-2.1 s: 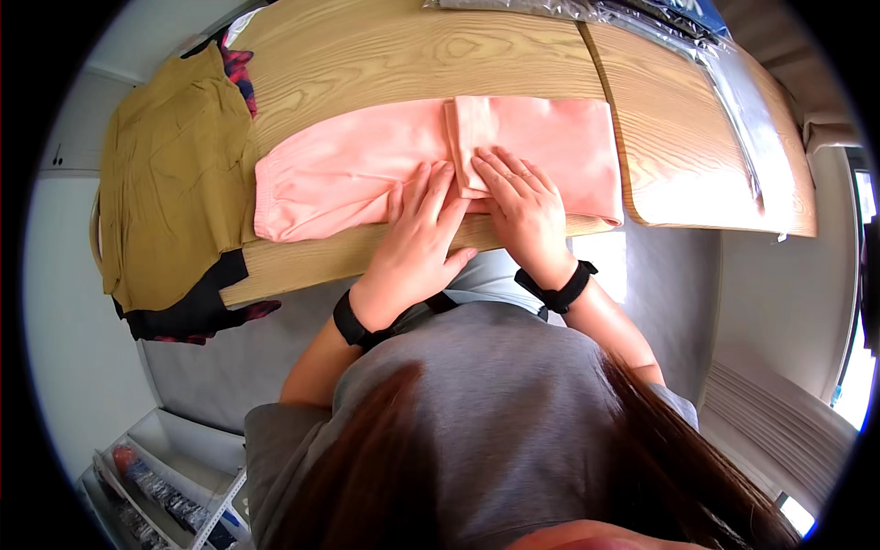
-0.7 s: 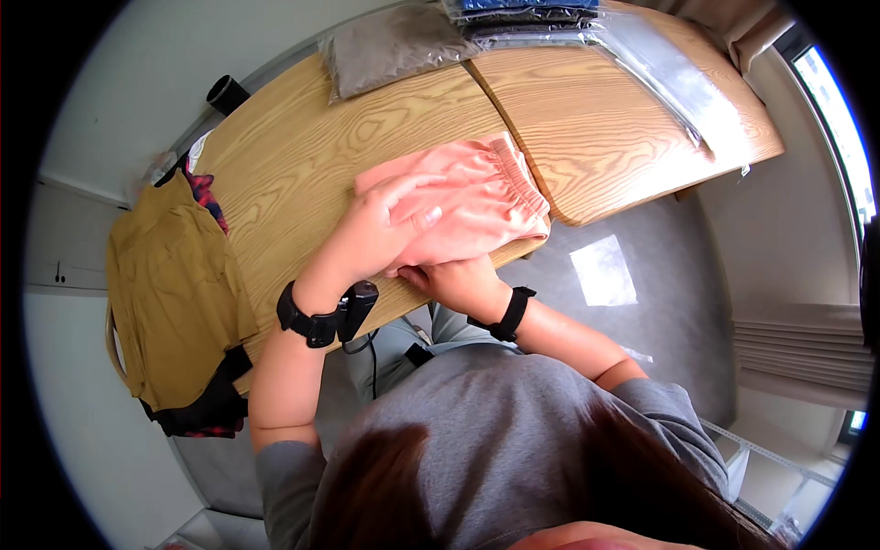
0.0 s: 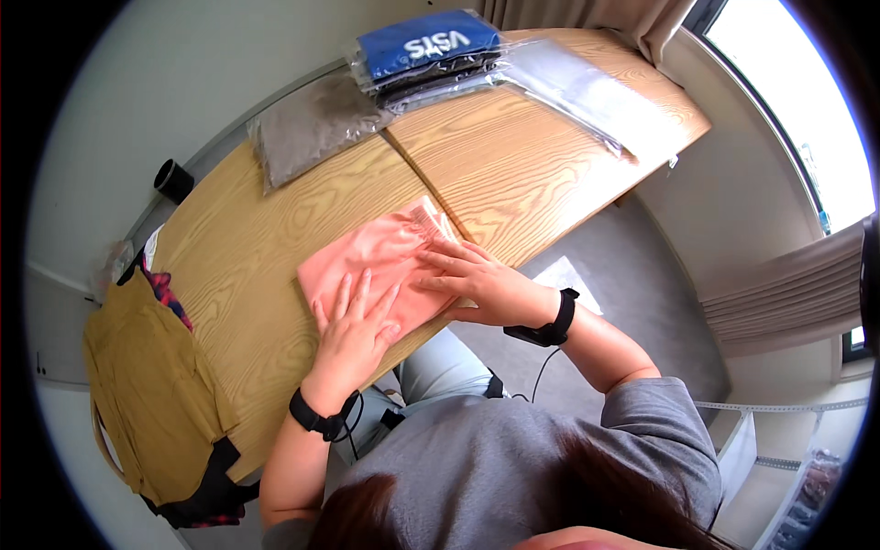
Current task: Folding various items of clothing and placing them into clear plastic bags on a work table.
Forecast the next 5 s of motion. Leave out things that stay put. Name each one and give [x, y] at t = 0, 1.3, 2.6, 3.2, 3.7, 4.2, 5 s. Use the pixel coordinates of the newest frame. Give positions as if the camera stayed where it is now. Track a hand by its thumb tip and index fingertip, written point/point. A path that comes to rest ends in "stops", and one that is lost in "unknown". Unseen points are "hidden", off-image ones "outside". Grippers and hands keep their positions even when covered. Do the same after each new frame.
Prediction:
pink pants: [385, 272] [388, 270] [388, 270] [419, 246] [436, 233] [483, 221] [473, 243]
clear plastic bag: hidden [586, 89] [321, 313] [264, 297] [266, 304] [266, 301] [271, 299]
left hand: [395, 328]/[394, 288] [396, 330]/[393, 289] [235, 352]/[222, 327] [267, 379]/[255, 351] [322, 393]/[305, 362] [322, 388]/[299, 353] [301, 377]/[290, 358]
right hand: [451, 309]/[419, 283] [586, 92]/[587, 100] [451, 267]/[469, 235] [495, 207]/[481, 203] [479, 207]/[458, 198] [559, 200]/[527, 181] [540, 220]/[512, 200]

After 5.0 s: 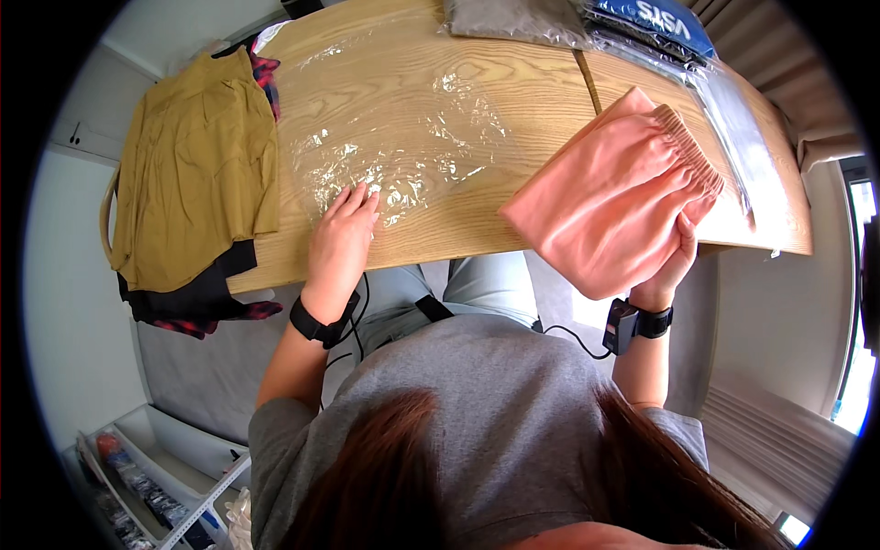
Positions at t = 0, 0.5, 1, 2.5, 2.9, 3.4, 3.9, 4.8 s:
pink pants: [615, 195] [592, 202] [494, 230] [472, 162] [462, 133] [386, 131] [352, 116] [380, 108]
clear plastic bag: [392, 126] [380, 90] [406, 112] [419, 121] [424, 126] [372, 162] [346, 168] [381, 172]
left hand: [375, 217]/[374, 193] [357, 158]/[362, 154] [396, 156]/[398, 153] [381, 224]/[385, 241] [399, 229]/[402, 243] [348, 274]/[345, 294] [341, 295]/[339, 313] [338, 287]/[333, 309]
right hand: [682, 217]/[668, 185] [659, 221]/[640, 188] [544, 198]/[516, 182] [533, 128]/[505, 123] [524, 118]/[502, 108] [418, 140]/[401, 131] [386, 125]/[379, 119] [416, 132]/[406, 130]

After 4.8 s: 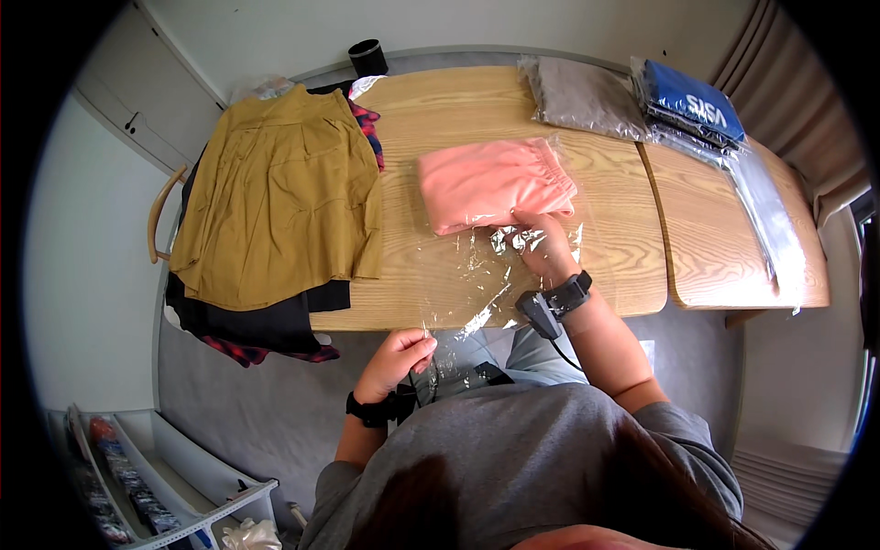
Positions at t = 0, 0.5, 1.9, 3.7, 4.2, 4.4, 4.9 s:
pink pants: [495, 183] [497, 188] [497, 188] [500, 249] stops
clear plastic bag: [498, 241] [508, 244] [517, 262] [503, 248] [495, 243] [495, 246] [500, 251]
left hand: [434, 340]/[425, 360] [391, 327]/[393, 352] [418, 290]/[428, 283] [497, 296]/[493, 240] unknown
right hand: [516, 209]/[506, 206] [607, 346]/[588, 345] [604, 283]/[590, 274] [511, 274]/[506, 242] [512, 280]/[507, 246] [513, 278]/[508, 245] [510, 271]/[507, 239]

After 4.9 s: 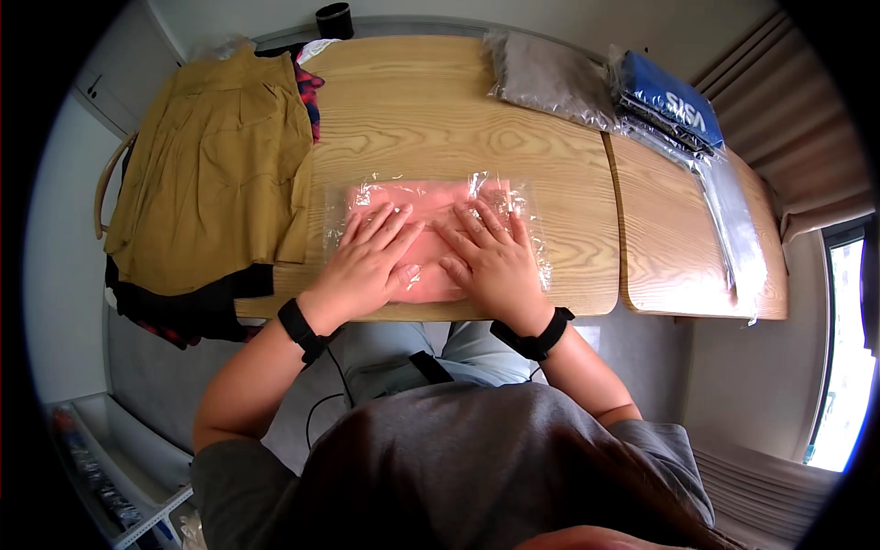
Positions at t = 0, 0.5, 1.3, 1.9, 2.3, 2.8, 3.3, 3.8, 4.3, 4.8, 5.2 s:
pink pants: [430, 238] [430, 236] [434, 234] [426, 221] [421, 202] [465, 248] [464, 256] [463, 249] [503, 238] [507, 223] [504, 226]
clear plastic bag: [433, 238] [432, 230] [436, 238] [425, 224] [417, 204] [460, 250] [461, 256] [462, 249] [502, 239] [505, 226] [503, 228]
left hand: [403, 265]/[417, 221] [405, 266]/[419, 221] [371, 289]/[386, 250] [333, 220]/[343, 203] [341, 226]/[336, 193] [386, 246]/[374, 258] [350, 184]/[361, 203] [351, 186]/[353, 192] [394, 244]/[381, 247] [410, 247]/[407, 256] [401, 253]/[398, 262]
right hand: [445, 258]/[445, 223] [446, 260]/[445, 224] [497, 289]/[502, 252] [508, 241]/[502, 198] [492, 228]/[494, 197] [548, 225]/[537, 235] [541, 264]/[542, 228] [539, 256]/[538, 230] [602, 244]/[571, 236] [584, 252]/[564, 242] [532, 235]/[519, 227]

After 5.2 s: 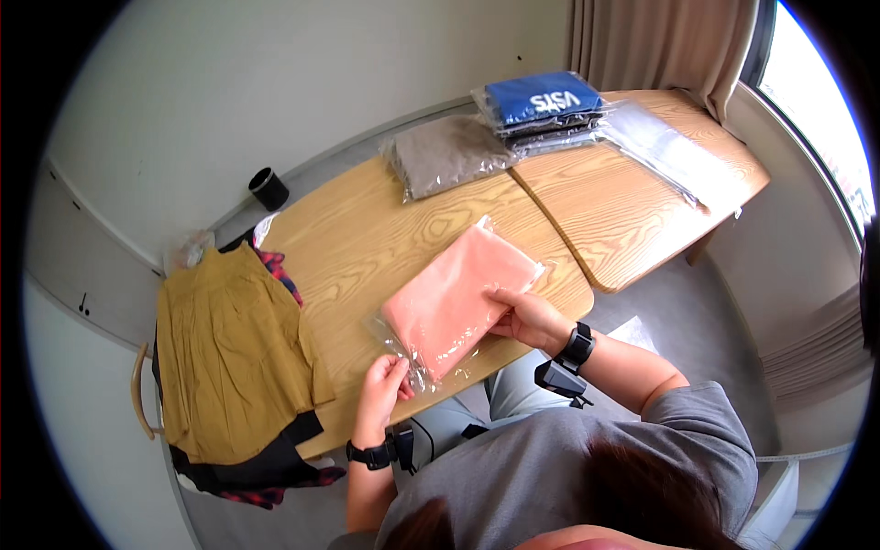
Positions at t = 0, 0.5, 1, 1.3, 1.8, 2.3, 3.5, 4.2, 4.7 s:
pink pants: [459, 298] [504, 130] [543, 84] stops
clear plastic bag: [457, 301] [501, 134] [543, 84] stops
mustard pleated skirt: [234, 351] [234, 351] [234, 351] [234, 351] [234, 351] [229, 353] [411, 346] [561, 303] [751, 369]
left hand: [403, 358]/[405, 366] [401, 369]/[401, 365] [399, 378]/[399, 371] [403, 378]/[401, 373] [404, 365]/[401, 359] [298, 396]/[281, 387] [264, 340]/[262, 344] [632, 179]/[641, 165] [784, 328]/[778, 317]
right hand: [489, 290]/[480, 289] [538, 115]/[527, 115] [565, 79]/[559, 80] [564, 85]/[571, 100] [547, 160]/[570, 166] [543, 279]/[568, 290] [533, 290]/[559, 299] [570, 368]/[571, 333] [695, 377]/[717, 353]

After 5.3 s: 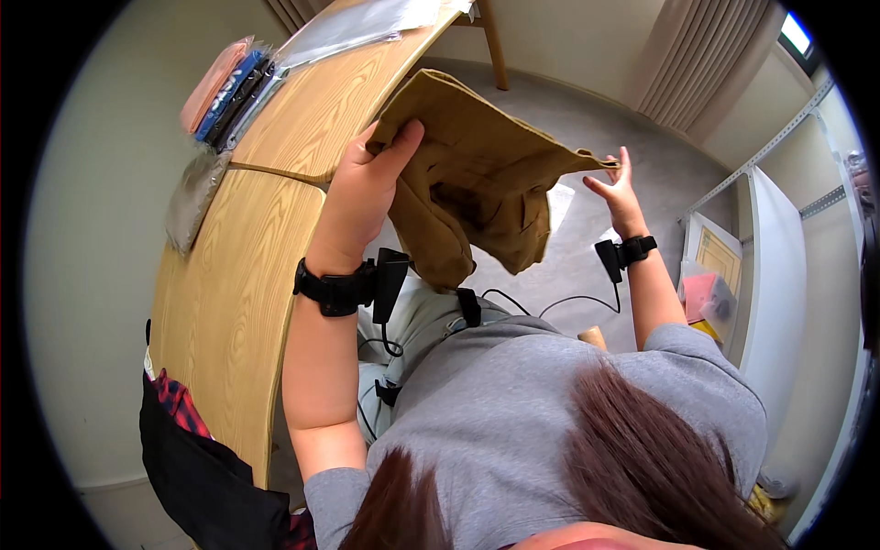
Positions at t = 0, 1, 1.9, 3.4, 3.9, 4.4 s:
mustard pleated skirt: [474, 172] [482, 181] [459, 179] [408, 147] [409, 159] [408, 177]
left hand: [416, 125]/[432, 116] [378, 156]/[391, 155] [468, 173]/[445, 130] [390, 71]/[367, 68] [342, 64]/[325, 62] [333, 82]/[363, 58]
right hand: [585, 179]/[614, 151] [612, 161]/[593, 150] [459, 152]/[450, 161] [483, 197]/[484, 178] [520, 178]/[520, 173] [504, 191]/[501, 185]

